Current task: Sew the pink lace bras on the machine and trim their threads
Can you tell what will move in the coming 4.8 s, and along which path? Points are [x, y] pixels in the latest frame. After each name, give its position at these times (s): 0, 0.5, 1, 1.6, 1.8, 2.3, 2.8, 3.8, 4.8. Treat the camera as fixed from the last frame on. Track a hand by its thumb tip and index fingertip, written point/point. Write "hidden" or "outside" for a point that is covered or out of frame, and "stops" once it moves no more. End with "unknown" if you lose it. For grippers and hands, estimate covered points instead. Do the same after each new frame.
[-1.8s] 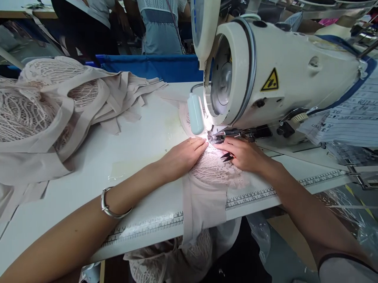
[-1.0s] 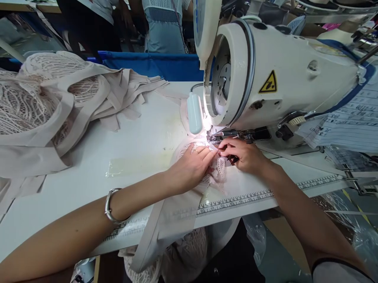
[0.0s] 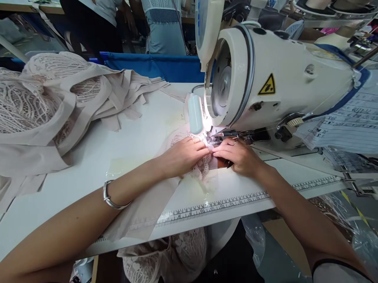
pink lace bra: [184, 143] [183, 141] [180, 138] [179, 137] [179, 137] [175, 131] [172, 126] [176, 122] [176, 122]
pink lace bra: [46, 102] [46, 102] [46, 102] [46, 102] [46, 102] [46, 102] [46, 102] hidden [206, 224]
orange and black thread snips: [229, 164] [228, 165] [228, 165] [228, 164] [231, 166] [229, 162] [230, 161] [242, 172] [220, 203]
left hand: [198, 154]/[204, 158] [200, 152]/[205, 155] [201, 152]/[200, 158] [206, 158]/[210, 159] [206, 161]/[212, 159] [197, 152]/[208, 150] [194, 143]/[198, 139] unknown
right hand: [224, 153]/[211, 156] [220, 156]/[210, 156] [220, 156]/[210, 157] [219, 156]/[210, 157] [220, 157]/[213, 161] [229, 152]/[213, 153] [231, 152]/[215, 154] [229, 157]/[214, 163] [203, 198]/[216, 210]

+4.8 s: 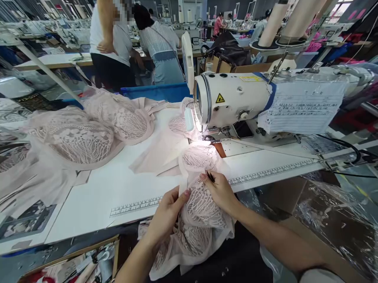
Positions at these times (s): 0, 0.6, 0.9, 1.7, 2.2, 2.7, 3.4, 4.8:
pink lace bra: [200, 187] [200, 188] [196, 182] [193, 194] [188, 192] [190, 192] [221, 172] [216, 175]
orange and black thread snips: [210, 177] [205, 177] [200, 171] [199, 185] [190, 195] [199, 183] [233, 154] [210, 154]
left hand: [194, 189]/[195, 196] [197, 183]/[186, 200] [197, 185]/[189, 203] [184, 157]/[179, 171] [177, 155]/[175, 179] [180, 154]/[175, 159] [213, 176]/[218, 165] [209, 162]/[206, 149]
right hand: [198, 172]/[209, 184] [190, 179]/[208, 185] [188, 175]/[200, 182] [188, 191]/[202, 195] [184, 198]/[191, 201] [191, 186]/[204, 192] [230, 159]/[236, 162] [211, 151]/[206, 148]

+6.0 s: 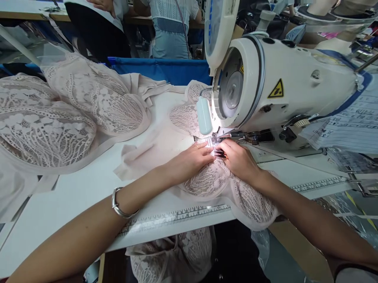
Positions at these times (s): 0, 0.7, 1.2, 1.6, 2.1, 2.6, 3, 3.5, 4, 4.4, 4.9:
pink lace bra: [227, 182] [225, 181] [225, 178] [223, 173] [222, 169] [222, 167] [222, 166] [222, 164] [223, 164] [221, 160] [221, 156]
orange and black thread snips: [219, 153] [236, 176] [231, 166] [229, 163] [230, 159] [234, 159] [236, 162] [232, 159] [242, 163] [235, 160] [231, 154]
left hand: [207, 159]/[213, 163] [213, 170]/[216, 167] [218, 171]/[219, 167] [222, 175]/[217, 162] [221, 174]/[216, 158] [220, 169]/[216, 159] [219, 166]/[219, 156] [217, 164]/[214, 158] [219, 165]/[215, 159] [215, 160]/[213, 154] [207, 148]/[209, 146]
right hand: [223, 152]/[216, 151] [230, 170]/[235, 174] [235, 165]/[217, 149] [234, 161]/[216, 150] [234, 157]/[216, 149] [228, 157]/[225, 153] [233, 158]/[224, 153] [237, 156]/[217, 150] [240, 154]/[224, 156] [235, 148]/[220, 152] [231, 147]/[221, 146]

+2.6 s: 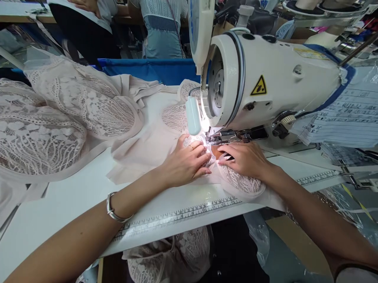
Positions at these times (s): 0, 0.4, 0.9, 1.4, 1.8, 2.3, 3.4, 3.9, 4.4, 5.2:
pink lace bra: [174, 119] [174, 119] [174, 119] [174, 119] [174, 119] [174, 119] [103, 85] [89, 70] outside hidden
pink lace bra: [216, 167] [216, 165] [216, 163] [216, 164] [214, 160] [215, 156] [213, 152] stops
orange and black thread snips: [228, 158] [230, 161] [227, 158] [236, 162] [229, 159] [226, 153] [163, 140] [166, 130] [197, 212] outside
left hand: [213, 169]/[210, 158] [212, 165]/[213, 155] [210, 163]/[208, 157] [212, 164]/[209, 158] [208, 160]/[207, 154] [200, 148]/[203, 146] [30, 42]/[74, 34] outside/[48, 10] unknown
right hand: [222, 156]/[219, 152] [227, 157]/[218, 152] [231, 154]/[211, 149] [233, 152]/[218, 155] [228, 147]/[214, 151] [225, 146]/[215, 145] [164, 122]/[163, 129] [167, 113]/[167, 122] [177, 220]/[185, 218] outside

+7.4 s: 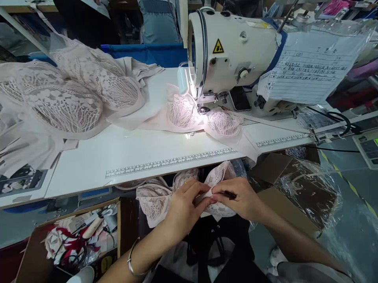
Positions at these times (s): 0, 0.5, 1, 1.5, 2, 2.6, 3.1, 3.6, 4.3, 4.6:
pink lace bra: [220, 197] [205, 195] [202, 190] [199, 192] [209, 197] [212, 195] [214, 197] [218, 199] [217, 196] [216, 196]
orange and black thread snips: [229, 195] [236, 188] [244, 179] [247, 175] [234, 187] [239, 181] [244, 173] [242, 179] [234, 179] [233, 178]
left hand: [213, 195]/[211, 193] [193, 186]/[193, 186] [183, 181]/[184, 183] [186, 185]/[184, 186] [211, 192]/[207, 201] [208, 188]/[205, 197] [209, 188]/[202, 197] [224, 185]/[219, 191] [227, 183]/[222, 188] [221, 181]/[220, 186]
right hand: [211, 195]/[212, 200] [223, 188]/[225, 195] [227, 175]/[235, 181] [230, 179]/[234, 183] [215, 192]/[219, 185] [224, 183]/[225, 187] [224, 179]/[233, 182] [222, 180]/[226, 181] [219, 180]/[221, 178] [217, 180]/[220, 177]

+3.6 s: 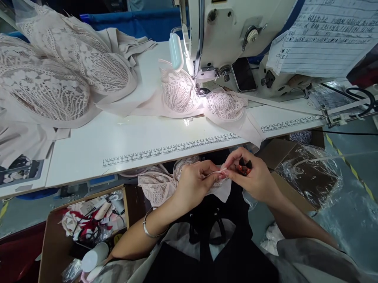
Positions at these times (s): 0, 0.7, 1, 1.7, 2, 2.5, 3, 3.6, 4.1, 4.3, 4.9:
pink lace bra: [217, 187] [216, 184] [215, 185] [222, 194] [248, 215] [177, 182] [170, 182] stops
orange and black thread snips: [245, 166] [235, 166] [234, 165] [242, 186] [226, 180] [212, 175] [226, 115] [218, 101] [215, 106] stops
left hand: [225, 172]/[220, 178] [228, 170]/[222, 175] [222, 168]/[220, 173] [210, 159]/[215, 157] [232, 198]/[243, 175] [171, 182]/[166, 187] [191, 121]/[196, 115] [189, 107]/[193, 111] [183, 104]/[193, 105] [185, 102]/[193, 104] [183, 98]/[192, 101]
right hand: [222, 167]/[227, 167] [219, 167]/[222, 165] [217, 167]/[221, 164] [251, 213]/[257, 211] [270, 250]/[248, 221] [212, 174]/[212, 176] [221, 110]/[216, 108] [218, 100]/[206, 97] [220, 103]/[200, 101] [218, 103]/[200, 101] [216, 102]/[211, 104]

